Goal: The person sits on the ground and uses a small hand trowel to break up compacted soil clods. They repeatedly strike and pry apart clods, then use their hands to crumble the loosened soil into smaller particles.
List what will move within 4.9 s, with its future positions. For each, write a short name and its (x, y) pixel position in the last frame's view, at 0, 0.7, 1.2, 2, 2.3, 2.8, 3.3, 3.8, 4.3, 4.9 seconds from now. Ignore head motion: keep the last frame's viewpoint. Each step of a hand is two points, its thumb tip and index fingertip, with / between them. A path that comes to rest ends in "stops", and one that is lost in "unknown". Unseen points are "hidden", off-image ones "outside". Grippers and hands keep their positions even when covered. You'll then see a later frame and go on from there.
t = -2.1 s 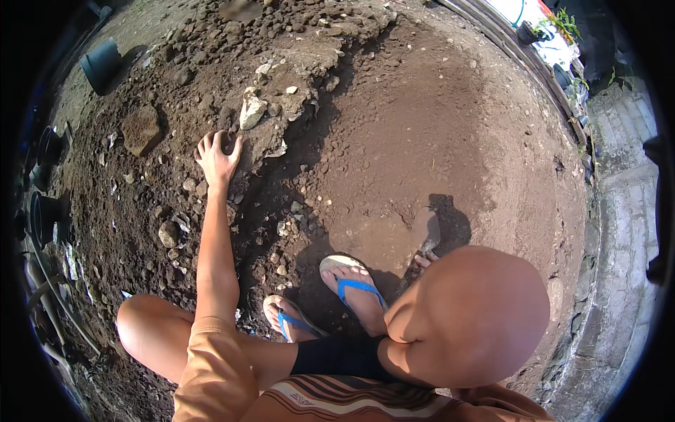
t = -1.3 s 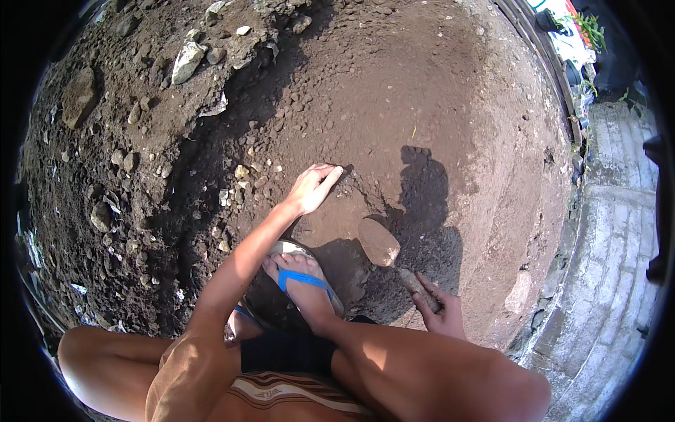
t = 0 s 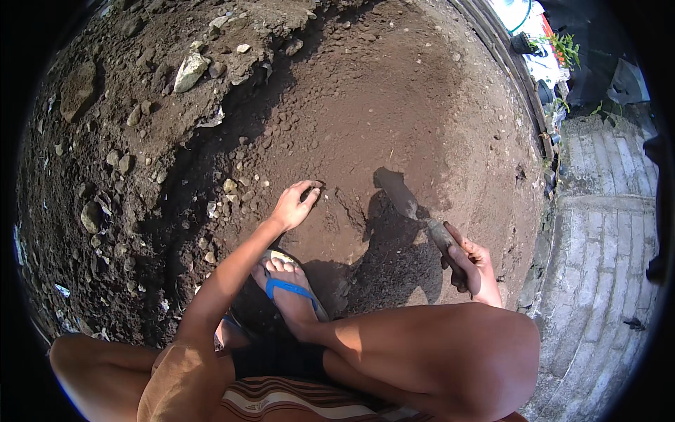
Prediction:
small metal hand trowel with wooden handle: (422, 219) (357, 219) (374, 234) (368, 216) (350, 215) (365, 221) (389, 225) (359, 202) (351, 241) (484, 120)
left hand: (318, 191)/(316, 185) (321, 188)/(319, 183) (320, 186)/(321, 180) (323, 177)/(322, 175) (321, 174)/(316, 168) (312, 168)/(313, 172) (307, 167)/(304, 169) (302, 166)/(300, 169) (328, 182)/(327, 181) (332, 208)/(324, 201)
right hand: (451, 248)/(447, 229) (382, 240)/(383, 216) (399, 249)/(398, 232) (408, 254)/(406, 232) (370, 247)/(373, 224) (398, 249)/(395, 224) (426, 249)/(424, 232) (387, 203)/(386, 182) (372, 222)/(375, 204) (448, 189)/(452, 178)

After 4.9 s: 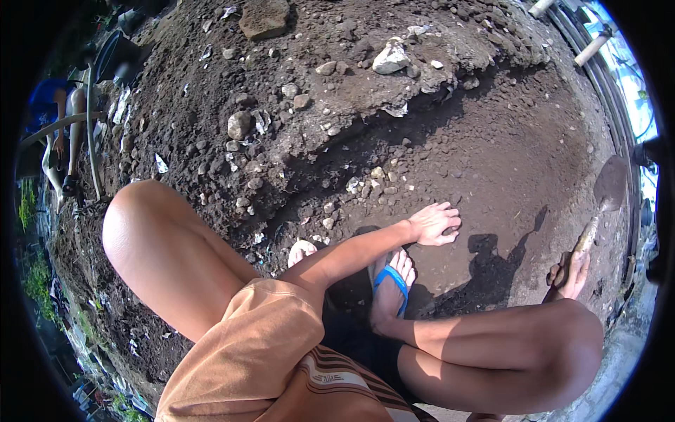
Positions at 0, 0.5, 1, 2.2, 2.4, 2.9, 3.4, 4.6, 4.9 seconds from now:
small metal hand trowel with wooden handle: (599, 214) (536, 284) (460, 204) (525, 263) (469, 239) (535, 277) (465, 232) (507, 245) (480, 266)
left hand: (455, 236)/(450, 228) (441, 212)/(445, 205) (444, 193)/(432, 189) (435, 189)/(434, 187) (434, 189)/(433, 187) (433, 191)/(431, 188) (432, 192)/(429, 188) (424, 190)/(420, 190) (459, 230)/(460, 213)
right hand: (552, 263)/(557, 256) (532, 318)/(535, 291) (466, 250)/(472, 236) (536, 292)/(542, 276) (467, 267)/(479, 249) (542, 314)/(551, 290) (493, 267)/(494, 264) (573, 258)/(551, 255) (522, 313)/(510, 301)

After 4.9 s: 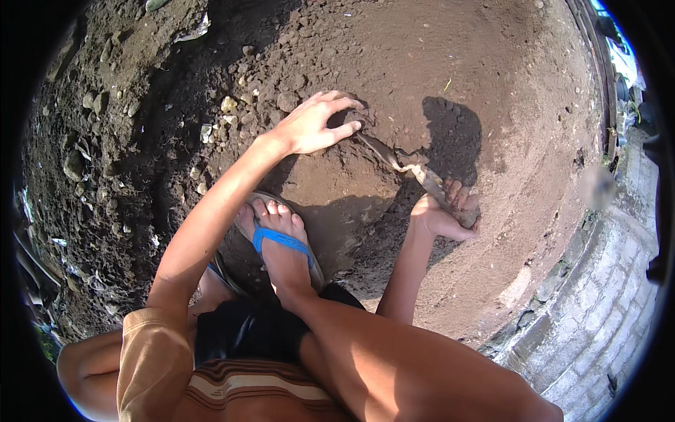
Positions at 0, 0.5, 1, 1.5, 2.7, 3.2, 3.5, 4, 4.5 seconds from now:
small metal hand trowel with wooden handle: (409, 168) (482, 118) (410, 166) (406, 152) (406, 118) (400, 97) (389, 153) (392, 151) (385, 149)
left hand: (357, 131)/(356, 106) (324, 94)/(322, 86) (337, 105)/(330, 91) (341, 126)/(335, 122) (341, 131)/(339, 116) (340, 128)/(337, 110) (341, 127)/(336, 110) (340, 131)/(337, 117) (343, 132)/(333, 107)
right hand: (486, 223)/(465, 211) (592, 149)/(559, 136) (485, 209)/(468, 201) (497, 193)/(457, 173) (502, 125)/(469, 115) (490, 87)/(455, 77) (470, 202)/(441, 177) (414, 175)/(412, 150) (413, 175)/(409, 160)

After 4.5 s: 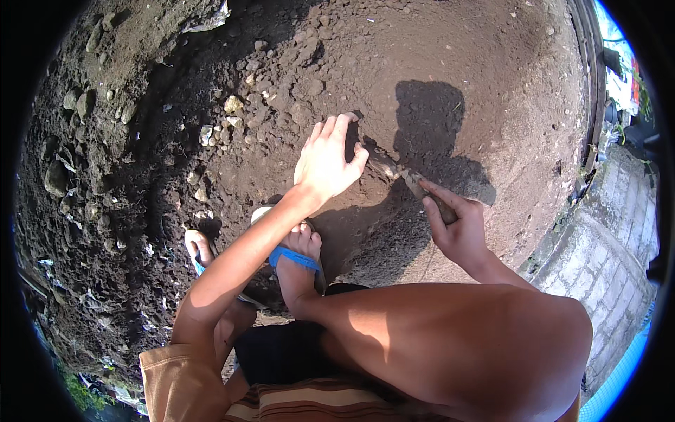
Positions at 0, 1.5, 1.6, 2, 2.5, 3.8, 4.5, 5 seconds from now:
small metal hand trowel with wooden handle: (402, 173) (382, 165) (384, 167) (390, 149) (378, 157) (378, 174) (393, 146) (402, 151)
left hand: (359, 149)/(349, 121) (340, 124)/(330, 92) (340, 125)/(330, 91) (334, 120)/(326, 93) (330, 120)/(318, 94) (315, 113)/(297, 89) (316, 110)/(299, 91) (314, 110)/(301, 93)
right hand: (426, 201)/(423, 186) (402, 185)/(410, 169) (402, 185)/(410, 170) (426, 155)/(429, 142) (401, 176)/(403, 160) (383, 201)/(398, 175) (412, 162)/(411, 150) (426, 160)/(426, 154)

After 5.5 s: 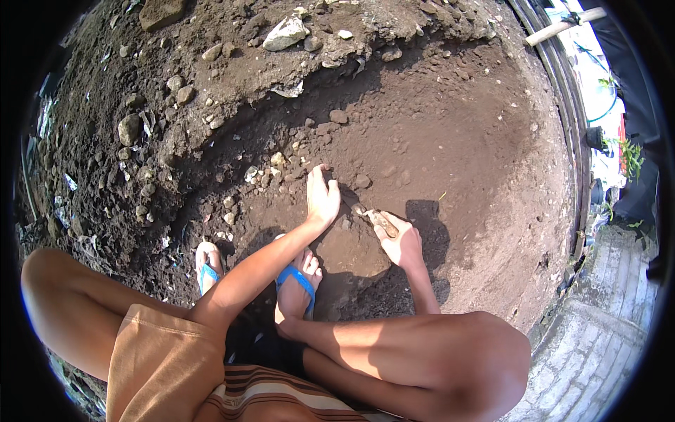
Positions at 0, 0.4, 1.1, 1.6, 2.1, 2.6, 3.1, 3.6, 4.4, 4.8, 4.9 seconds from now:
small metal hand trowel with wooden handle: (367, 213) (361, 215) (351, 201) (355, 205) (371, 200) (353, 207) (353, 207) (378, 219) (371, 218) stops
left hand: (333, 182)/(325, 166) (339, 182)/(331, 165) (337, 182)/(330, 167) (351, 192)/(337, 182) (360, 188)/(345, 191) (351, 193)/(334, 188) (348, 192)/(331, 187) (353, 194)/(344, 194) (352, 192)/(349, 186) stops
right hand: (380, 225)/(386, 216) (362, 245)/(371, 228) (360, 221)/(367, 206) (355, 214)/(365, 205) (378, 204)/(374, 204) (348, 220)/(353, 216) (353, 247)/(358, 237) (385, 235)/(389, 218) (367, 234)/(376, 234) (377, 223)/(388, 218) (373, 222)/(383, 220)

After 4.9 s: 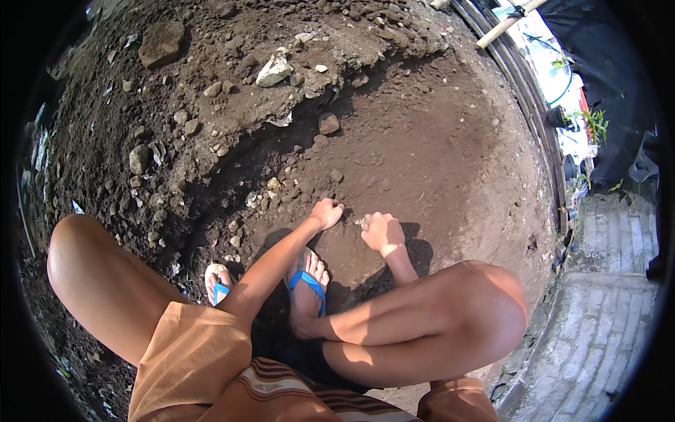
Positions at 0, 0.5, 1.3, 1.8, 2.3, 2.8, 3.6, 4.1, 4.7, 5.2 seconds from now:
small metal hand trowel with wooden handle: (364, 222) (361, 223) (358, 215) (357, 219) (356, 219) (357, 220) (358, 222) (363, 223) (358, 215) (362, 208)
left hand: (342, 207)/(338, 206) (344, 207)/(337, 209) (344, 209)/(342, 196) (347, 209)/(341, 205) (353, 209)/(348, 214) (353, 203)/(347, 209) (348, 206)/(342, 207) (352, 208)/(338, 208) (348, 203)/(343, 202) (351, 196)/(347, 203)
right hand: (365, 227)/(373, 225) (359, 240)/(367, 240) (359, 245)/(364, 241) (356, 229)/(362, 232) (358, 232)/(358, 230) (356, 236)/(365, 225) (355, 236)/(363, 225) (369, 235)/(374, 225) (357, 232)/(364, 220) (365, 228)/(372, 214)

